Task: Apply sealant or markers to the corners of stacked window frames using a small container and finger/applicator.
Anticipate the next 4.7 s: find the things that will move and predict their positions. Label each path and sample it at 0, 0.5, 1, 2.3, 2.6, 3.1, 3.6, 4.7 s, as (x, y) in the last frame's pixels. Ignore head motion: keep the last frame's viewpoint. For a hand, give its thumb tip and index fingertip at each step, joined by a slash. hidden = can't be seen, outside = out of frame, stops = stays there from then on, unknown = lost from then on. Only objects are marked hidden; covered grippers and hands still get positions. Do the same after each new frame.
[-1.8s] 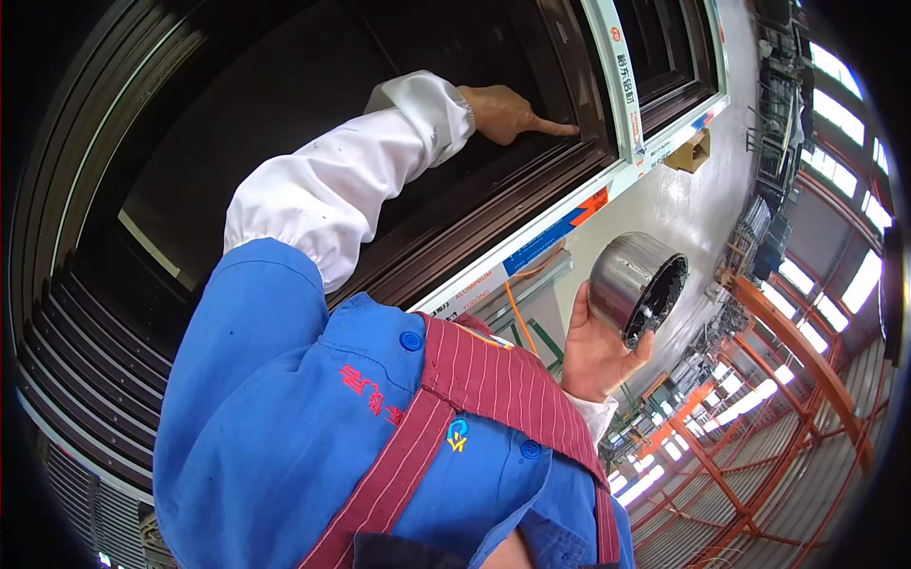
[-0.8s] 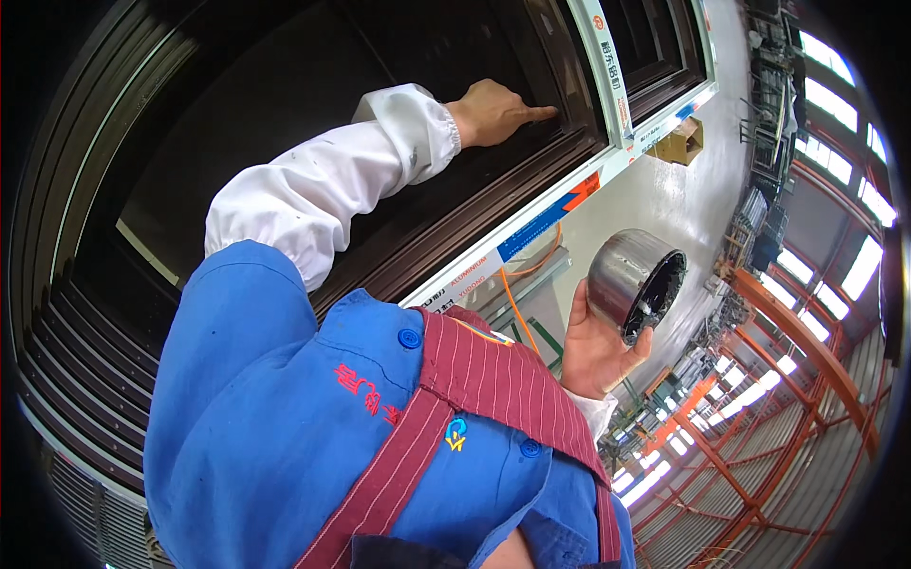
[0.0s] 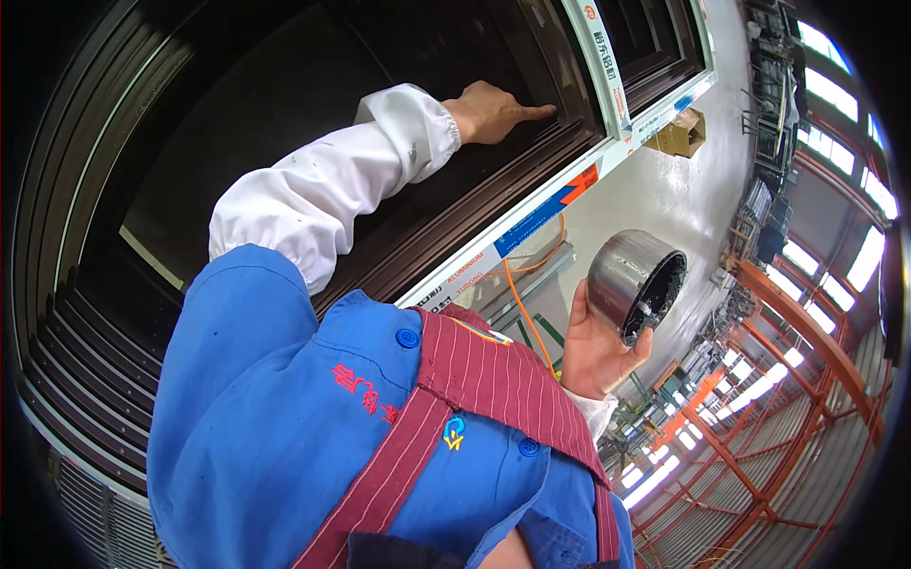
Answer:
small round metal sealant container: (639, 283) (640, 279) hidden hidden (642, 276) (645, 272) (654, 261) (440, 222)
left hand: (498, 117)/(554, 108) (488, 114)/(540, 118) (497, 104)/(545, 97) (492, 119)/(556, 119) (493, 119)/(560, 124) (508, 106)/(569, 120) (499, 117)/(558, 123) (491, 349)/(467, 302)

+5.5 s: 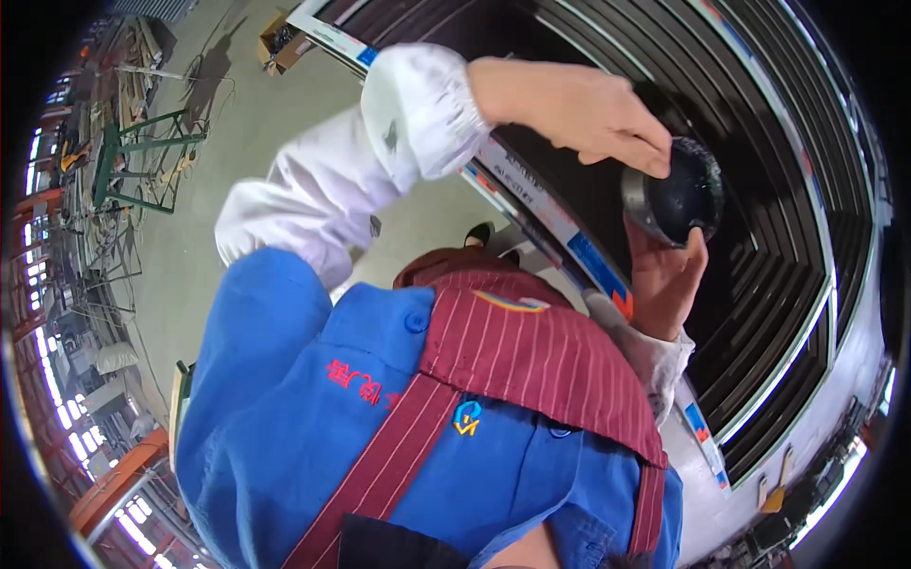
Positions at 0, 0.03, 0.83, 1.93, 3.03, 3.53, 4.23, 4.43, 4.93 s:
small round metal sealant container: (675, 192) (671, 185) (659, 148) (675, 176) (673, 175) (672, 175) (661, 157) stops
left hand: (649, 178)/(653, 173) (643, 163)/(647, 160) outside outside outside outside (646, 145)/(626, 129) (631, 149)/(594, 119) outside
right hand: (704, 238)/(678, 197) (701, 227)/(675, 187) (672, 179)/(670, 160) (681, 196)/(685, 189) (680, 196)/(684, 190) (679, 195)/(683, 188) (659, 197)/(645, 177) (653, 204)/(639, 185) (666, 185)/(664, 169)

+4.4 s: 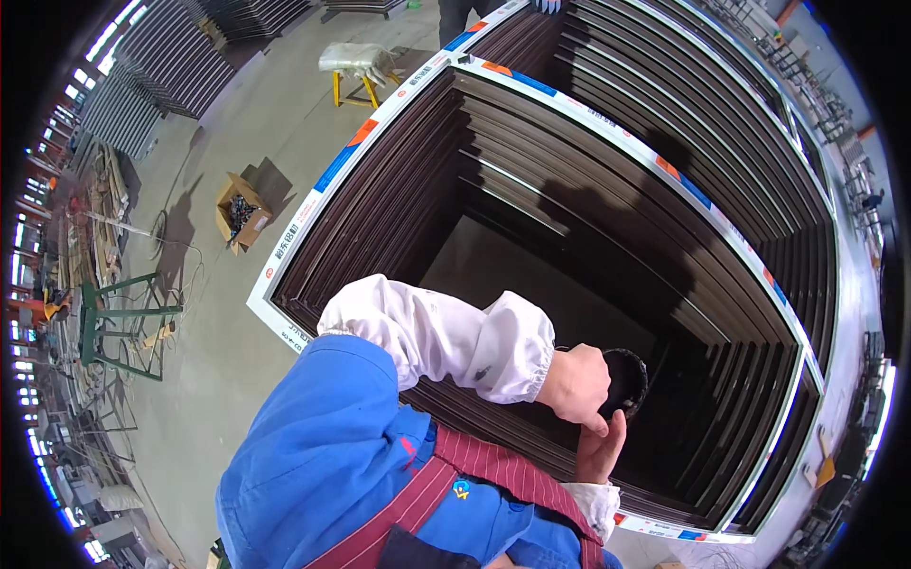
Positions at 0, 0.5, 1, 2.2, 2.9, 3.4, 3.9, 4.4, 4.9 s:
small round metal sealant container: (621, 381) (621, 393) (638, 403) (636, 404) (638, 403) (633, 393) (611, 378) (477, 362) (312, 294)
left hand: (600, 431)/(566, 397) (531, 204)/(546, 181) (479, 122)/(451, 98) (474, 124)/(459, 108) (472, 127)/(453, 107) (531, 223)/(545, 202) (231, 282)/(232, 252) (176, 331)/(177, 308) (195, 271)/(222, 242)
right hand: (623, 422)/(609, 410) (632, 426)/(630, 395) (645, 434)/(648, 407) (642, 432)/(646, 407) (642, 431)/(648, 408) (642, 425)/(644, 396) (625, 407)/(618, 378) (496, 401)/(490, 363) (313, 332)/(327, 303)

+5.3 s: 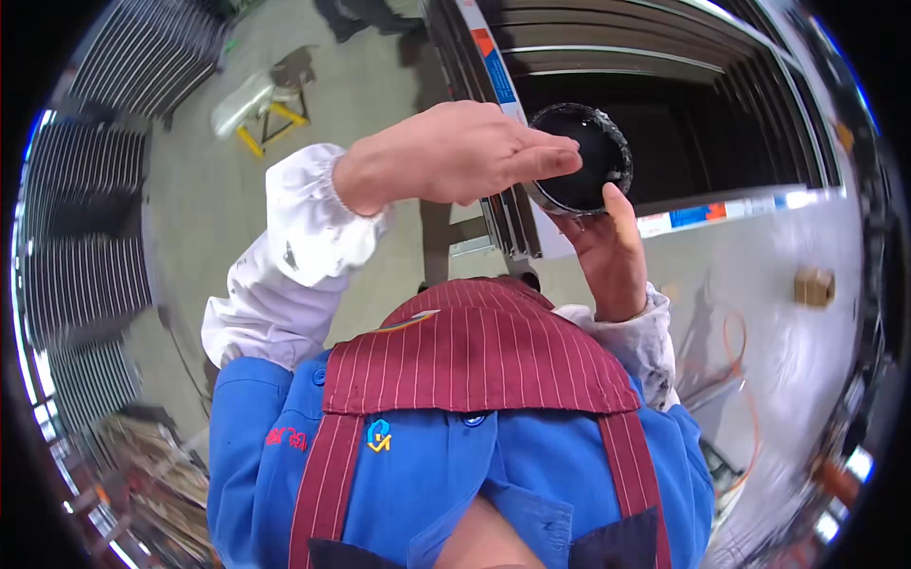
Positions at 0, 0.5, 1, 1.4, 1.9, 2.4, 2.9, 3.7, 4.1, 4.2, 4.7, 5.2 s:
small round metal sealant container: (579, 159) (609, 164) (668, 235) (573, 337) (444, 358) (463, 341) (471, 340) (466, 342) (460, 342) (460, 342) (465, 338) (486, 334)
left hand: (574, 165)/(568, 157) (598, 156)/(552, 155) (622, 128)/(646, 160) (556, 191)/(565, 224) (545, 198)/(539, 251) (561, 211)/(561, 250) (555, 189)/(546, 233) (550, 183)/(543, 215) (573, 218)/(554, 247) (579, 215)/(560, 242) (557, 197)/(552, 234) (544, 157)/(536, 195)
right hand: (614, 186)/(582, 163) (629, 205)/(610, 178) (667, 261)/(662, 247) (548, 357)/(560, 341) (402, 357)/(431, 360) (419, 341)/(449, 346) (433, 339)/(459, 348) (431, 338)/(455, 354) (422, 339)/(448, 353) (422, 339)/(448, 353) (427, 333)/(453, 350) (446, 332)/(476, 348)

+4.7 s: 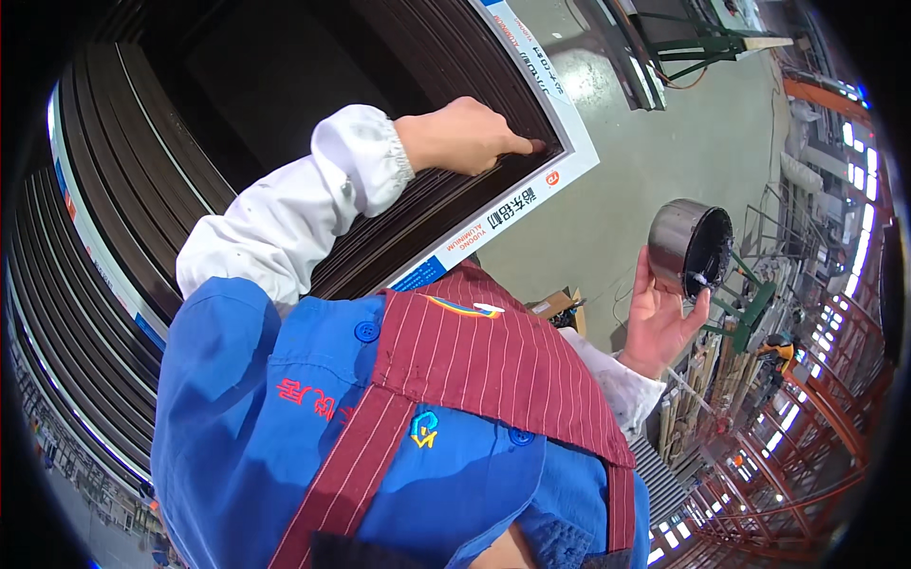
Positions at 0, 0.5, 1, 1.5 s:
left hand: (487, 152)/(531, 146) (445, 185)/(500, 180) (492, 130)/(551, 143) (490, 148)/(552, 146)

